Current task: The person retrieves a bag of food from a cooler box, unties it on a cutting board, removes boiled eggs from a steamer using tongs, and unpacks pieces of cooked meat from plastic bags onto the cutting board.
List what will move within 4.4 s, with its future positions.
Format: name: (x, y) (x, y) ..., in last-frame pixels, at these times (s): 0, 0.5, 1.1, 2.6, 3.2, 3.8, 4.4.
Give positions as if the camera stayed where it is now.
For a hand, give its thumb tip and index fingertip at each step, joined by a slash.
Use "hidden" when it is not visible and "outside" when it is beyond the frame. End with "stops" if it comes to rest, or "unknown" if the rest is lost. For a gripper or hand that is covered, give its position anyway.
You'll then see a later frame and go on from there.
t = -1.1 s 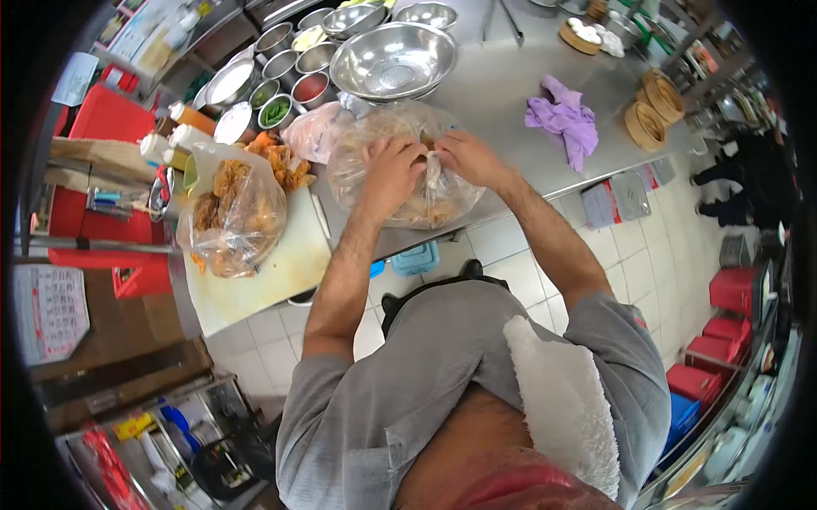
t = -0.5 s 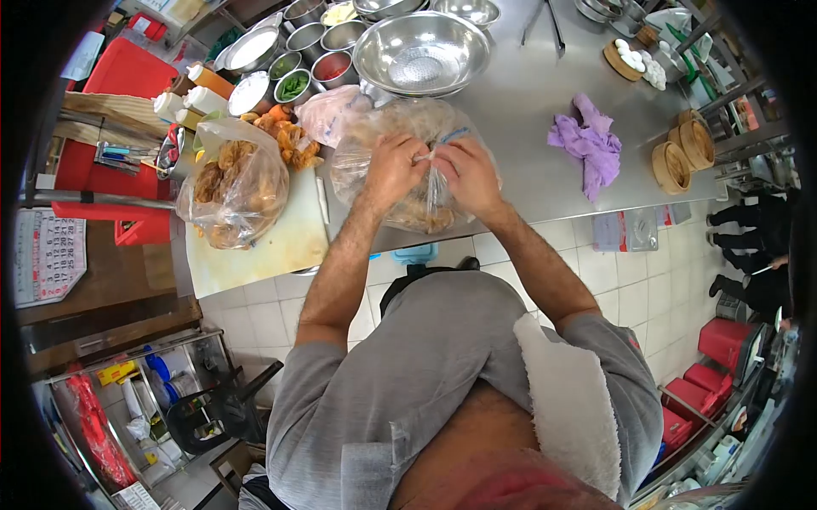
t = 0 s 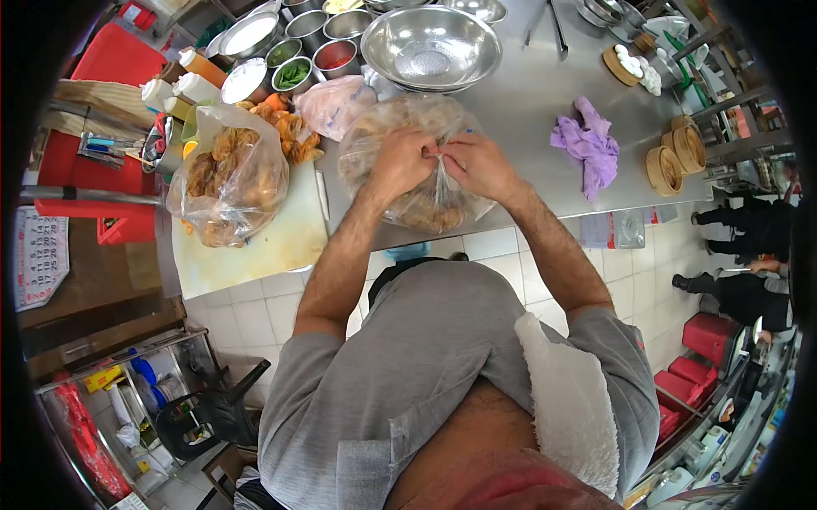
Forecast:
left hand: (431, 159)/(430, 151) (431, 162)/(430, 156) (445, 172)/(447, 157) (432, 168)/(432, 160) (430, 164)/(428, 157) (434, 153)/(434, 143) (434, 168)/(447, 151)
right hand: (448, 161)/(446, 157) (447, 159)/(451, 161) (454, 165)/(453, 161) (441, 163)/(443, 158) (446, 164)/(446, 158) (453, 158)/(451, 149) (463, 157)/(466, 145)

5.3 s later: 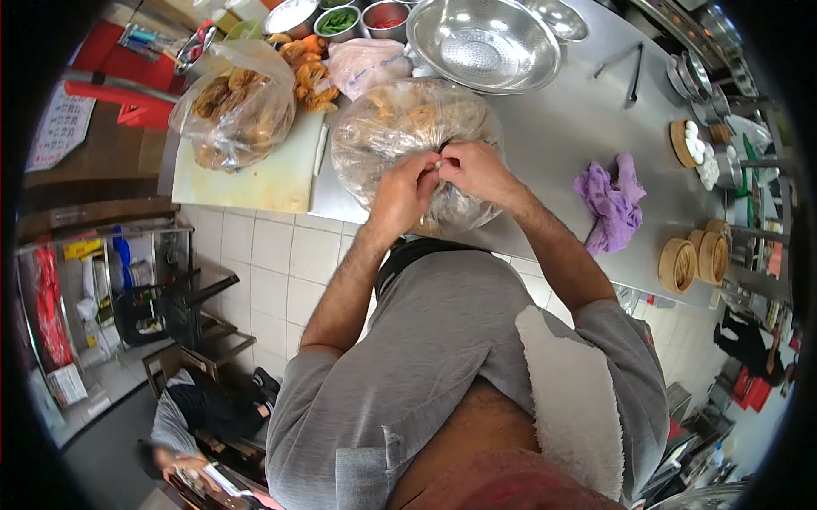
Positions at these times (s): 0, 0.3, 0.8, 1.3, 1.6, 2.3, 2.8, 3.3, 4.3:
left hand: (434, 175)/(433, 159) (443, 173)/(444, 164) (443, 171)/(441, 165) (444, 171)/(445, 162) (441, 171)/(441, 164) (442, 169)/(442, 162) (443, 168)/(441, 162) (442, 166)/(442, 161) (448, 167)/(451, 153)
right hand: (443, 171)/(447, 170) (452, 171)/(460, 168) (452, 163)/(452, 161) (451, 173)/(461, 170) (454, 170)/(461, 166) (448, 173)/(454, 172) (457, 168)/(462, 165) (450, 168)/(454, 165) (475, 146)/(470, 148)

